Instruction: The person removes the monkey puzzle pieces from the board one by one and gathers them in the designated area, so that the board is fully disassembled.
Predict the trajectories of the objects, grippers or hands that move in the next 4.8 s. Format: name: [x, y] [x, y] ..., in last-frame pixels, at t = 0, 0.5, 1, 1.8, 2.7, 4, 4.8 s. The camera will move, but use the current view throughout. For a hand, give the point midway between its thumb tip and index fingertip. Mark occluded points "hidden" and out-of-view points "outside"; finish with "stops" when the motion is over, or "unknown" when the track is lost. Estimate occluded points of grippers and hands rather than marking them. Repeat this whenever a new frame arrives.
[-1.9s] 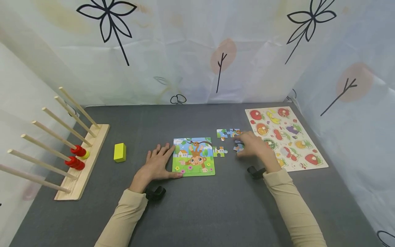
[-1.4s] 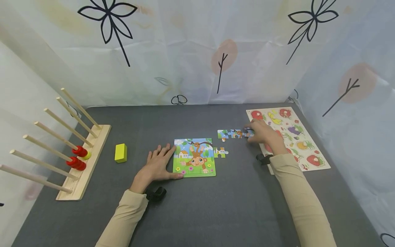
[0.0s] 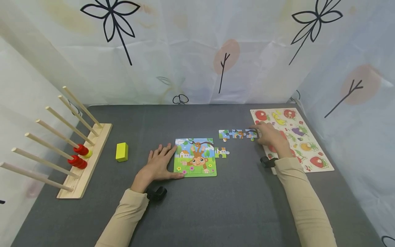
right hand: [254, 134] [244, 134] [218, 152] [222, 148] [200, 151] [189, 159] [191, 157]

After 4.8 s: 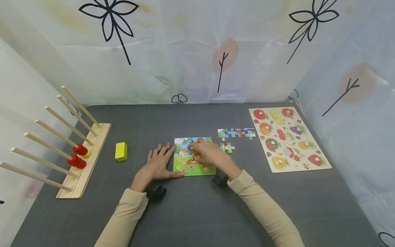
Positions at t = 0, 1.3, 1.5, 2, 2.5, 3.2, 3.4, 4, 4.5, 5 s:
puzzle piece with monkey body: [194, 154] [230, 140] [239, 141] [241, 146] stops
right hand: [190, 156] [227, 142] [236, 143] [237, 146] [232, 142] [201, 153] [198, 158] [200, 159] [200, 157] [203, 157]

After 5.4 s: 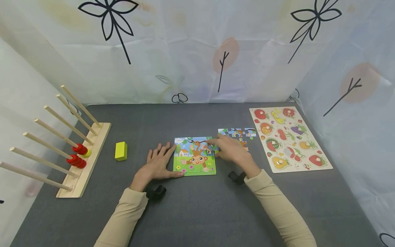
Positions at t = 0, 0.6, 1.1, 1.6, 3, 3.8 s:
blue and green edge puzzle piece: [212, 150] [247, 143] [253, 143] stops
right hand: [210, 150] [244, 144] [251, 146] [250, 147] [202, 152] [181, 165]

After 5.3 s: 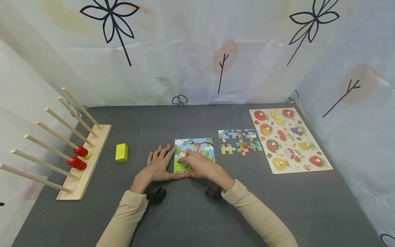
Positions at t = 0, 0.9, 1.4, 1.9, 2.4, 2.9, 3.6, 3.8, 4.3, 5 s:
green corner puzzle piece with flowers: [180, 167] [192, 160] [220, 154] [229, 164] stops
right hand: [180, 170] [190, 161] [218, 154] [227, 164] [227, 165] [227, 160] [196, 156] [190, 158] [188, 168] [190, 173]

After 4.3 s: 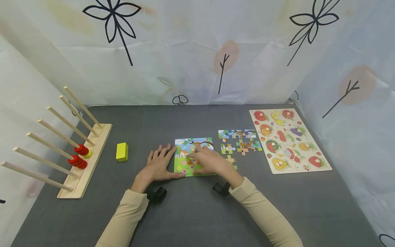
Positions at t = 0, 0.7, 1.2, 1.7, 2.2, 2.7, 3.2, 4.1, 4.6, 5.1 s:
green edge puzzle piece with monkey chin: [192, 169] [194, 169] [193, 169] [193, 169] [194, 169] [197, 166] [217, 161] [244, 163] stops
right hand: [188, 167] [190, 173] [190, 173] [190, 172] [191, 172] [194, 169] [213, 163] [240, 163] [241, 165] [239, 162]

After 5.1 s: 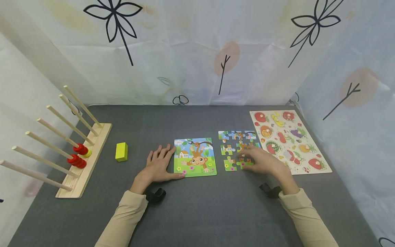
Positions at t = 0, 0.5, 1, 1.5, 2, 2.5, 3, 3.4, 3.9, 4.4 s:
green corner puzzle piece with monkey ear: [210, 168] [210, 168] [210, 168] [208, 167] [208, 166] [208, 166] [208, 166] [215, 162] [245, 160] [259, 161]
right hand: [239, 163] [224, 163] [206, 168] [201, 172] [202, 171] [202, 171] [204, 169] [213, 164] [241, 163] [256, 163]

